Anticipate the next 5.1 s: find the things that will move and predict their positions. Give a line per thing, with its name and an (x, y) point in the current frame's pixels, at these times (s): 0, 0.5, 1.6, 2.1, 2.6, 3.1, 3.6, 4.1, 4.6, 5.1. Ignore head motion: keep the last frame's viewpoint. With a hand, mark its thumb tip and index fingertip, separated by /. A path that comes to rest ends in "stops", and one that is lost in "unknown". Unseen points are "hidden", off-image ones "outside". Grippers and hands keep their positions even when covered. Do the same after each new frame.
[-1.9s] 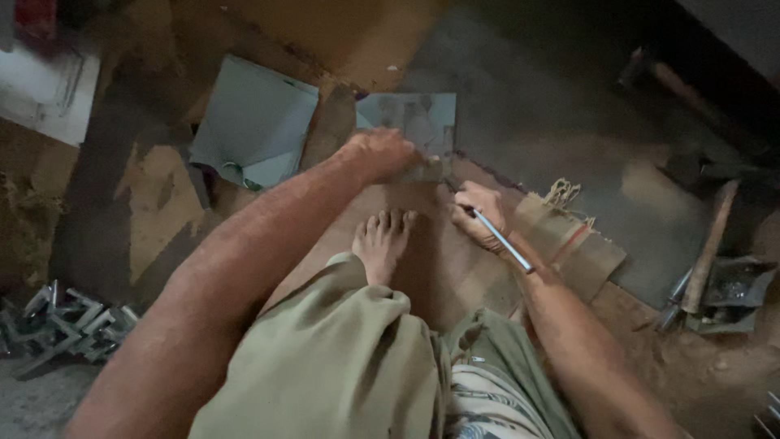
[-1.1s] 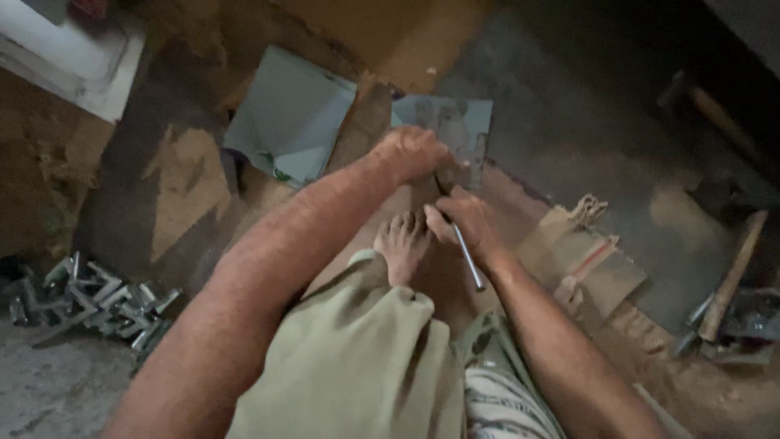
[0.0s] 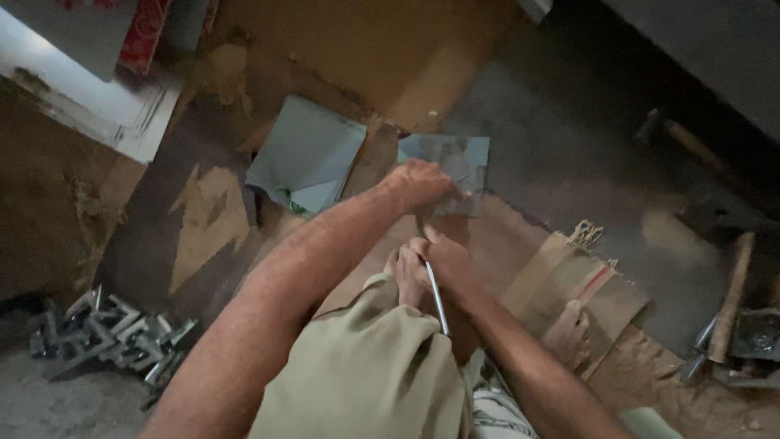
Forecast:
metal scriber tool: (433, 282) (426, 278) (486, 150) (456, 140) (486, 125) (454, 156) (457, 154) (422, 149) (419, 133) (420, 114)
left hand: (439, 196)/(449, 194) (451, 200)/(458, 199) (457, 230)/(457, 203) (456, 240)/(462, 217) (448, 242)/(455, 214) (451, 247)/(453, 221) (449, 257)/(457, 226) (454, 239)/(456, 223) (452, 238)/(455, 223) (442, 253)/(450, 223)
right hand: (408, 256)/(414, 254) (396, 250)/(405, 246) (429, 153)/(427, 151) (423, 162)/(421, 156) (427, 130)/(430, 119) (425, 179)/(426, 174) (424, 180)/(424, 176) (435, 177)/(424, 178) (419, 173)/(410, 168) (417, 166)/(412, 164)

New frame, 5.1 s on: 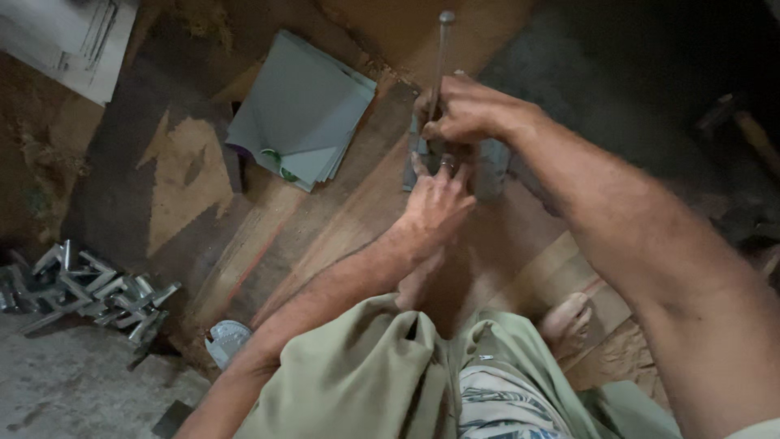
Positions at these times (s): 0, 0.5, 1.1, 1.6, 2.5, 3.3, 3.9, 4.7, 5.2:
metal scriber tool: (439, 71) (464, 75) (458, 55) (518, 83) (523, 167) (510, 205) (533, 111) (586, 123) (586, 129)
left hand: (449, 233)/(460, 200) (455, 213)/(457, 193) (450, 194)/(448, 185) (452, 199)/(447, 182) (441, 194)/(447, 176) (454, 187)/(463, 163) (457, 183)/(470, 156) (443, 194)/(467, 160) (476, 202)/(474, 172)
right hand: (430, 135)/(423, 131) (434, 125)/(431, 121) (443, 92)/(442, 83) (467, 110)/(468, 101) (488, 129)/(493, 127) (491, 157)/(498, 155) (494, 147)/(495, 138) (512, 133)/(512, 132) (515, 131)/(517, 125)

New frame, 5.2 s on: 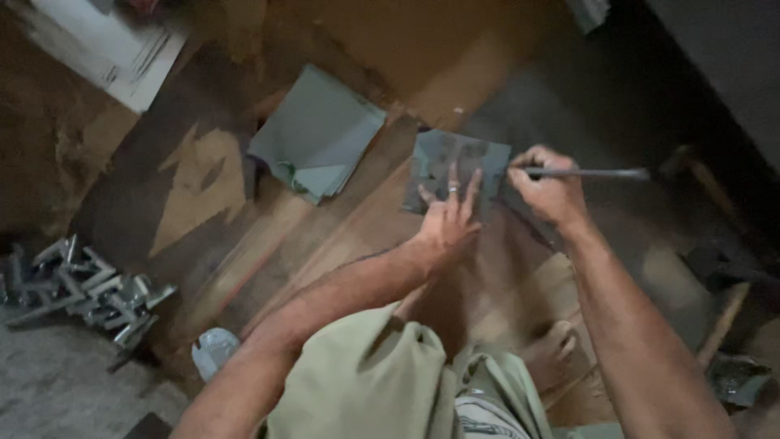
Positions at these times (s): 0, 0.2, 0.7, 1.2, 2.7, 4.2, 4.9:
metal scriber tool: (573, 173) (491, 150) (440, 144) (432, 127) (546, 169) (598, 196) (610, 149)
grey cut-out metal template: (452, 173) (452, 173) (452, 173) (452, 173) (452, 173) (452, 173) (551, 161)
square blue-grey metal sheet: (458, 165) (458, 165) (458, 165) (458, 165) (458, 165) (458, 165) (518, 159)
left hand: (474, 232)/(473, 205) (468, 242)/(466, 228) (460, 241)/(460, 234) (461, 239)/(461, 231) (451, 235)/(456, 216) (449, 229)/(454, 218) (336, 178)/(296, 103)
right hand: (511, 170)/(513, 166) (448, 168)/(446, 160) (442, 179)/(434, 170) (436, 165)/(425, 162) (494, 146)/(498, 149) (533, 177)/(535, 183) (586, 177)/(591, 181)

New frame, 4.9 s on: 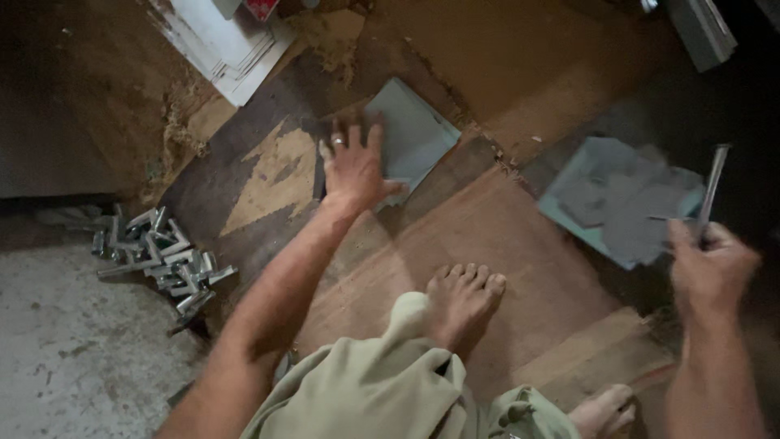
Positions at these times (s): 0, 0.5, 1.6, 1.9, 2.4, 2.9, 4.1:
metal scriber tool: (709, 201) (731, 277) (541, 224) (539, 227) (537, 217) (523, 224) (518, 205)
grey cut-out metal template: (636, 205) (690, 218) (520, 214) (518, 216) (518, 211) (504, 216) (515, 202)
square blue-grey metal sheet: (603, 199) (646, 233) stops
square blue-grey metal sheet: (400, 137) (399, 122) (530, 199) (526, 203) (524, 202) (511, 206) (515, 189)
left hand: (401, 192)/(377, 116) (368, 137)/(356, 112) (469, 221)/(481, 200) (472, 239)/(471, 202) (472, 240)/(467, 202) (461, 245)/(455, 199) (505, 229)/(520, 219)
right hand: (674, 229)/(680, 233) (709, 266)/(708, 277) (536, 259)/(560, 228) (530, 261)/(556, 226) (528, 255)/(555, 222) (518, 261)/(540, 231) (520, 223)/(534, 205)

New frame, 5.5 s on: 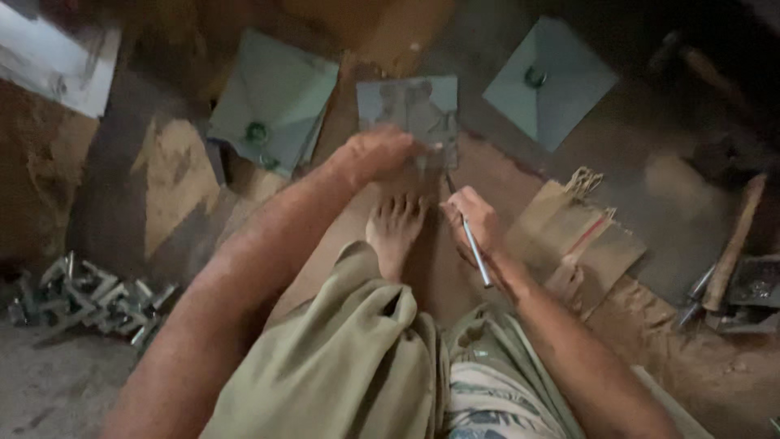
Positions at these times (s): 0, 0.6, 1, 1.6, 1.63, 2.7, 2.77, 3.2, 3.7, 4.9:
metal scriber tool: (470, 240) (450, 245) (488, 232) (514, 218) (508, 218) (441, 238) (436, 234) (417, 244) (408, 231) (464, 96)
left hand: (413, 155)/(425, 151) (397, 166)/(430, 158) (396, 163)/(435, 158) (393, 161)/(407, 160) (394, 161)/(407, 159) (415, 154)/(436, 156) (418, 154)/(434, 155) (427, 157)/(434, 153) (412, 165)/(437, 156) (432, 200)/(430, 161)
right hand: (444, 205)/(449, 209) (433, 209)/(439, 211) (458, 196)/(464, 204) (466, 194)/(479, 203) (462, 196)/(475, 204) (409, 206)/(415, 205) (406, 204)/(415, 206) (393, 220)/(404, 222) (373, 218)/(378, 212) (411, 105)/(411, 105)

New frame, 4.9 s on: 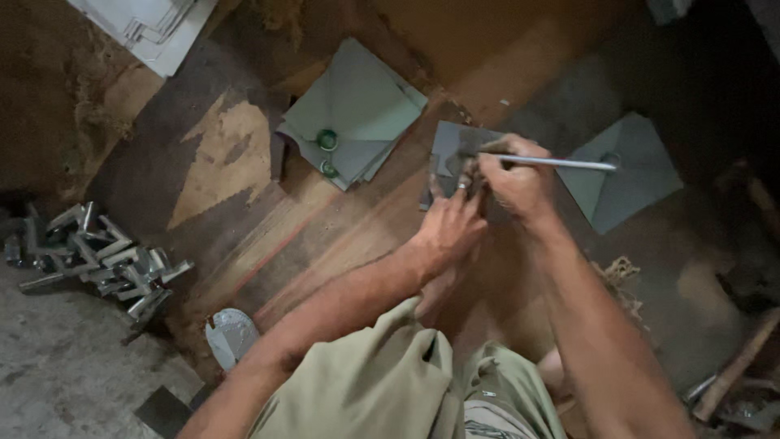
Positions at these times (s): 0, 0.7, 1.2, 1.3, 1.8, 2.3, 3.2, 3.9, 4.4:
metal scriber tool: (542, 161) (490, 139) (529, 119) (507, 129) (482, 140) (492, 144) (449, 114) (477, 87) (487, 61)
left hand: (473, 245)/(481, 207) (468, 250)/(466, 230) (470, 251)/(465, 229) (469, 238)/(470, 225) (462, 254)/(462, 227) (464, 232)/(463, 221) (460, 237)/(464, 219) (462, 235)/(464, 217) (462, 226)/(461, 216)
right hand: (486, 153)/(484, 152) (455, 166)/(455, 161) (468, 125)/(471, 121) (460, 150)/(463, 150) (459, 168)/(464, 161) (464, 174)/(465, 167) (448, 154)/(441, 152) (458, 138)/(452, 131) (462, 122)/(463, 113)

